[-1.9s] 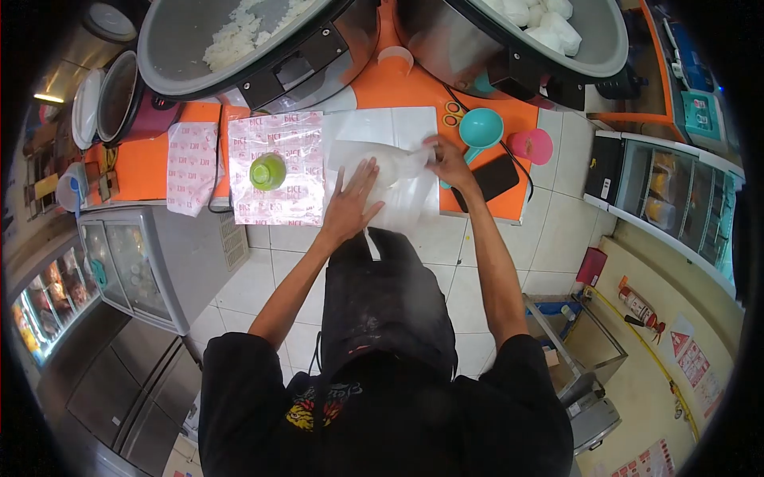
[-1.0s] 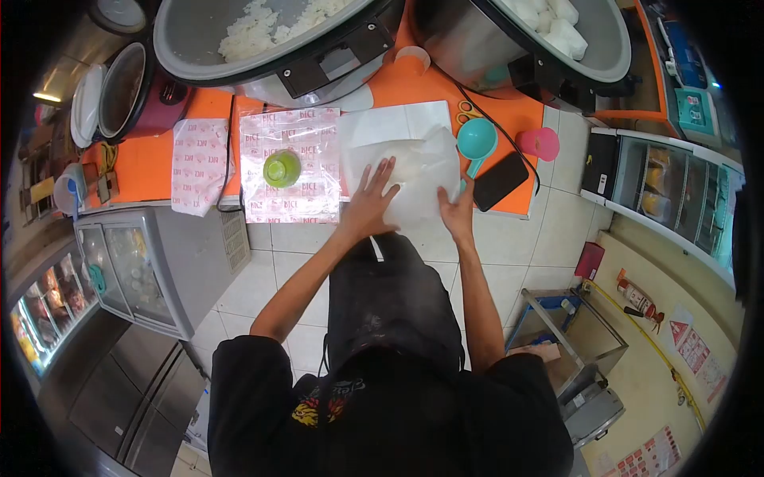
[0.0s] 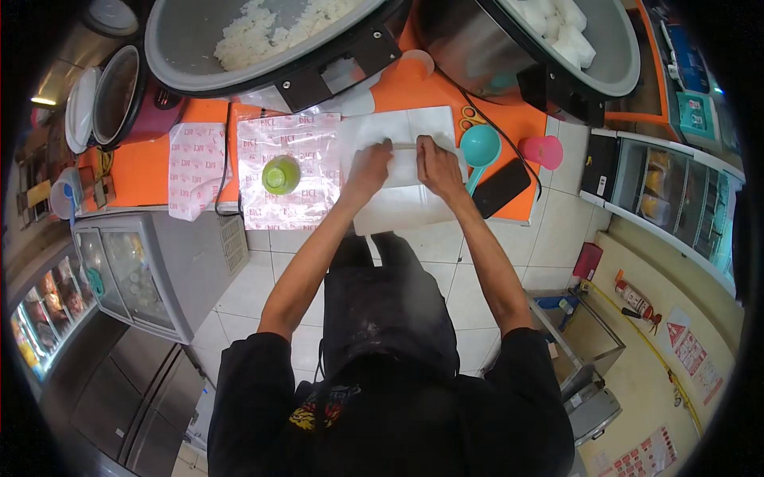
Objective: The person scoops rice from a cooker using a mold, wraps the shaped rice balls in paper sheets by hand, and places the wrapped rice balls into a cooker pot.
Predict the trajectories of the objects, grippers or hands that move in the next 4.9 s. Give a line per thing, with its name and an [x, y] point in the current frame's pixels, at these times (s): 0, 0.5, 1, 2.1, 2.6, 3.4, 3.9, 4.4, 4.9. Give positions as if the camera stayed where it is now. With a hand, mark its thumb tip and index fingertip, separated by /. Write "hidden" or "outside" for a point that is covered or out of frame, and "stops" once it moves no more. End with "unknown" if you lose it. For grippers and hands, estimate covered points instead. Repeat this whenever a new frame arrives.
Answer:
white paper wrapper with rice ball: [403, 173] [401, 168] [401, 181] [340, 208] [316, 215] outside outside outside hidden
left hand: [389, 159]/[389, 148] [378, 155]/[385, 143] [385, 206]/[384, 190] [327, 202]/[330, 193] [307, 202]/[313, 199] outside outside outside outside
right hand: [423, 157]/[422, 143] [419, 152]/[416, 148] [430, 190]/[429, 175] [352, 229]/[365, 230] [342, 242]/[347, 237] [545, 225]/[555, 234] [529, 284]/[527, 286] [527, 270]/[517, 272] [536, 267]/[525, 269]

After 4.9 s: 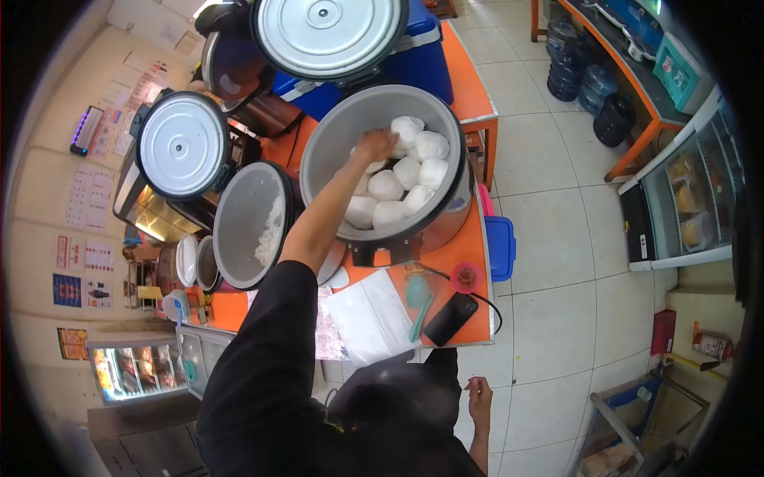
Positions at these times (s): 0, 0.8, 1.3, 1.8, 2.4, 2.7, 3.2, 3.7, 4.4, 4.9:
teal rice mold scoop: [418, 293] [417, 293] [403, 289] [270, 201] [283, 198] [277, 247] [263, 250] [241, 267] [293, 310] [364, 318]
left hand: [398, 140]/[388, 133] [353, 294]/[348, 277] [350, 316]/[355, 304] [254, 296]/[229, 276] [250, 299]/[234, 274] [247, 292]/[234, 272] [245, 288]/[232, 267] [246, 290]/[229, 268] [346, 334]/[343, 317] [356, 335]/[339, 311]
right hand: [476, 379]/[470, 383] [410, 319]/[423, 328] [398, 316]/[398, 321] [262, 207]/[269, 203] [272, 199]/[276, 194] [267, 243]/[270, 236] [256, 252]/[261, 244] [236, 271]/[241, 259] [297, 333]/[301, 342] [385, 334]/[369, 318]

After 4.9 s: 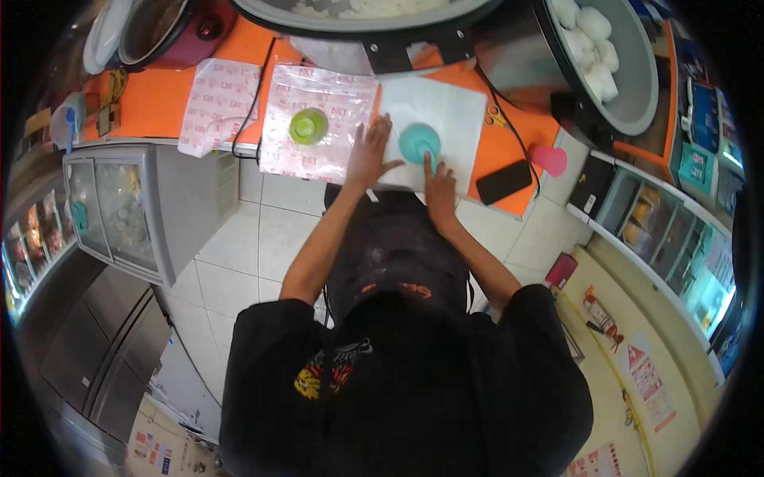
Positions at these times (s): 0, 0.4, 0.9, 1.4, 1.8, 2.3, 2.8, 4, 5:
teal rice mold scoop: [419, 143] [426, 128] [427, 120] [480, 144] [499, 138] [495, 119] stops
white paper wrapper with rice ball: [436, 125] [436, 125] [436, 125] [436, 125] [436, 125] [436, 125] [418, 139] [426, 145] hidden
right hand: [439, 173]/[432, 147] [433, 168]/[437, 136] [415, 158]/[452, 129] [472, 175]/[488, 160] [483, 160]/[508, 152] [489, 153]/[512, 142] [435, 108]/[425, 95] [442, 307]/[448, 305] [415, 325]/[398, 313]

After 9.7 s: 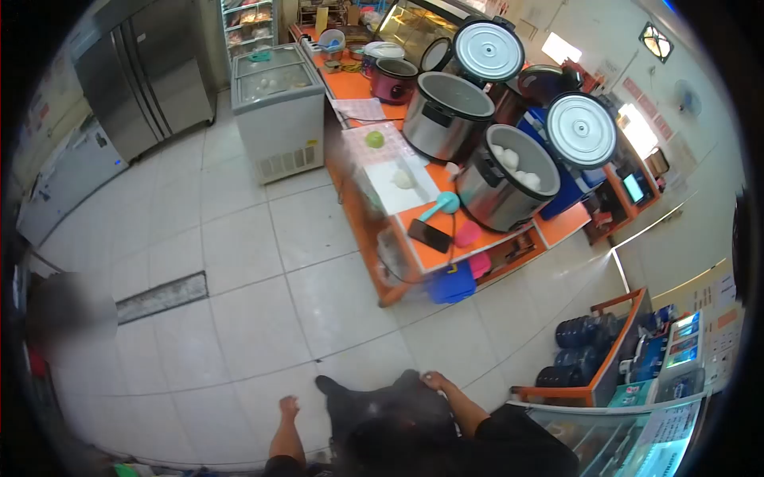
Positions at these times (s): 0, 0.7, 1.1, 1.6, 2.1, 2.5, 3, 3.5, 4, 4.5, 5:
white paper wrapper with rice ball: [402, 181] [402, 181] [402, 181] [402, 180] [392, 197] [393, 195] [391, 196] [392, 187] [393, 189] [383, 199] [384, 200]
left hand: [302, 399]/[301, 397] [310, 207]/[311, 214] [340, 155]/[343, 161] [391, 152]/[385, 159] [397, 155]/[395, 151] [399, 177]/[411, 168] [392, 172]/[405, 169] [410, 167]/[409, 167] [407, 164]/[414, 162] [390, 172]/[394, 172] [385, 175]/[393, 172]
right hand: [420, 378]/[424, 376] [388, 197]/[390, 195] [365, 229]/[366, 236] [406, 172]/[414, 167] [407, 190]/[410, 188] [419, 200]/[433, 192] [407, 192]/[409, 202] [409, 167]/[422, 171] [417, 182]/[423, 177] [400, 191]/[405, 189] [396, 194]/[401, 193]

